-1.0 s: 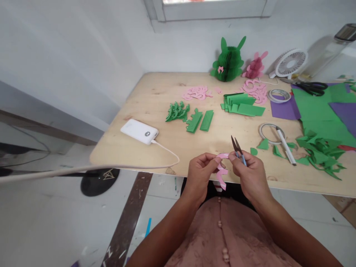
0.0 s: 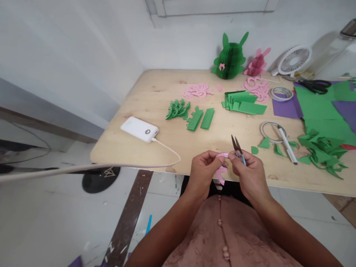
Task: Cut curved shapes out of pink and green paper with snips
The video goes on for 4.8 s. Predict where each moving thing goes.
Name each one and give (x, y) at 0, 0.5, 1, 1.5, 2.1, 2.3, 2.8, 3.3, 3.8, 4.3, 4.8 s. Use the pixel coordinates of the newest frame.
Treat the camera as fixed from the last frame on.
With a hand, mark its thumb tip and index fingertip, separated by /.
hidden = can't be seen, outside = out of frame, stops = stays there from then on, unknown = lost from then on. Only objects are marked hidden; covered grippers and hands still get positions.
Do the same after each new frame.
blue-handled thread snips: (238, 151) (234, 155) (239, 168) (240, 170) (240, 169) (240, 169) (240, 169) (243, 161) (235, 161) (239, 154) (241, 150)
pink double-arch paper cutout: (221, 169) (218, 172) (218, 178) (219, 180) (219, 179) (219, 179) (219, 179) (219, 179) (218, 180) (218, 166) (215, 162)
left hand: (227, 157)/(226, 160) (227, 161)/(225, 162) (229, 171)/(224, 173) (229, 173)/(225, 175) (229, 171)/(226, 174) (229, 172)/(227, 174) (229, 172)/(227, 175) (231, 172)/(230, 174) (230, 175)/(227, 176) (219, 163)/(216, 157) (226, 185)/(226, 177)
right hand: (229, 154)/(230, 160) (235, 156)/(229, 165) (237, 170)/(237, 178) (238, 173)/(238, 180) (238, 172)/(237, 180) (238, 172)/(237, 179) (238, 172)/(237, 179) (241, 162)/(238, 171) (227, 169)/(231, 174) (229, 162)/(234, 166) (228, 158)/(233, 160)

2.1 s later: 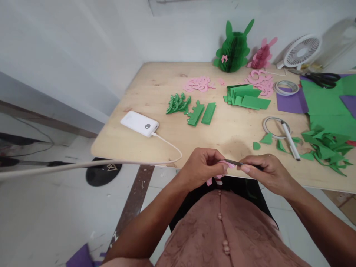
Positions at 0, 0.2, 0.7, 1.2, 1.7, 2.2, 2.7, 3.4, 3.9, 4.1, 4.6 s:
blue-handled thread snips: (241, 165) (241, 165) (242, 164) (244, 156) (237, 157) (241, 149) (243, 146) (235, 149) (232, 152) stops
pink double-arch paper cutout: (220, 174) (220, 174) (220, 174) (220, 174) (219, 175) (219, 161) (215, 157) (208, 158) stops
left hand: (231, 166)/(227, 170) (230, 168)/(228, 170) (230, 168)/(228, 171) (232, 167)/(231, 170) (231, 170)/(228, 171) (220, 158)/(217, 152) (227, 180)/(227, 172) (217, 158)/(218, 161) stops
right hand: (239, 168)/(238, 175) (239, 168)/(238, 175) (239, 168)/(238, 175) (243, 158)/(239, 167) (228, 164)/(232, 169) (230, 157)/(235, 161) (229, 153)/(234, 156) (223, 155)/(227, 159) (223, 156)/(230, 165) (223, 158)/(227, 163) (221, 159)/(226, 163)

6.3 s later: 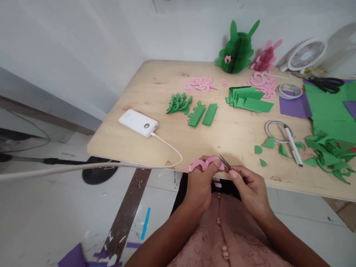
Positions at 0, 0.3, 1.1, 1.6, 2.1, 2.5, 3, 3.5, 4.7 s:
blue-handled thread snips: (230, 169) (231, 169) (231, 170) (232, 169) (231, 169) (232, 169) (233, 169) (234, 169) (238, 165)

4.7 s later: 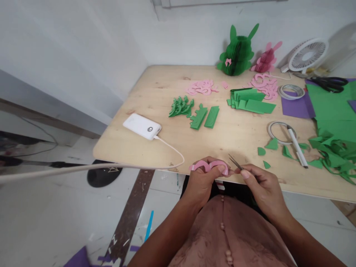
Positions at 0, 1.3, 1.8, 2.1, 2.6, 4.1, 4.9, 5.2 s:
blue-handled thread snips: (241, 168) (240, 165) (236, 164) (237, 164) (238, 166) (234, 166) stops
pink double-arch paper cutout: (209, 166) (221, 170) (222, 170) (222, 171) (223, 171) (225, 178) stops
left hand: (228, 167)/(225, 173) (227, 170)/(224, 175) (228, 171)/(227, 177) (228, 171)/(228, 177) (224, 169)/(223, 171) (221, 169)/(221, 173) (220, 168)/(219, 172) (225, 174)/(222, 174)
right hand: (239, 171)/(232, 176) (231, 172)/(234, 178) (228, 172)/(231, 176) (228, 171)/(231, 177) (229, 172)/(232, 177) (223, 176)/(230, 178) stops

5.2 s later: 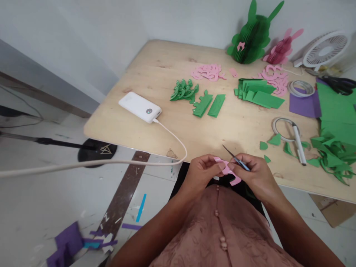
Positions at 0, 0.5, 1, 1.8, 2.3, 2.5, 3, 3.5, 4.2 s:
blue-handled thread snips: (236, 159) (238, 154) (234, 164) stops
right hand: (226, 166)/(229, 170) (237, 158)/(231, 165) (234, 165)/(231, 177) (232, 171)/(229, 180) (233, 171)/(231, 182) (233, 171)/(228, 179) (232, 171)/(228, 177) (233, 170)/(226, 173) (232, 171)/(225, 173)

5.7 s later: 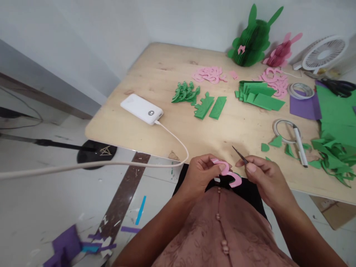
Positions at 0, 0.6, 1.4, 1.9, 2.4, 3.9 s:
blue-handled thread snips: (245, 159) (235, 160) (248, 153) (248, 155) (249, 154) (240, 126)
pink double-arch paper cutout: (226, 171) (228, 174) (233, 169) (234, 174) (233, 171) (229, 138)
left hand: (229, 165)/(224, 168) (235, 171)/(228, 172) (237, 169)/(232, 172) (237, 174)/(233, 178) (234, 173)/(232, 176) (220, 164)/(229, 160)
right hand: (241, 165)/(235, 168) (227, 167)/(231, 171) (237, 159)/(240, 163) (236, 162)/(237, 161) (237, 158)/(239, 162) (234, 127)/(235, 131)

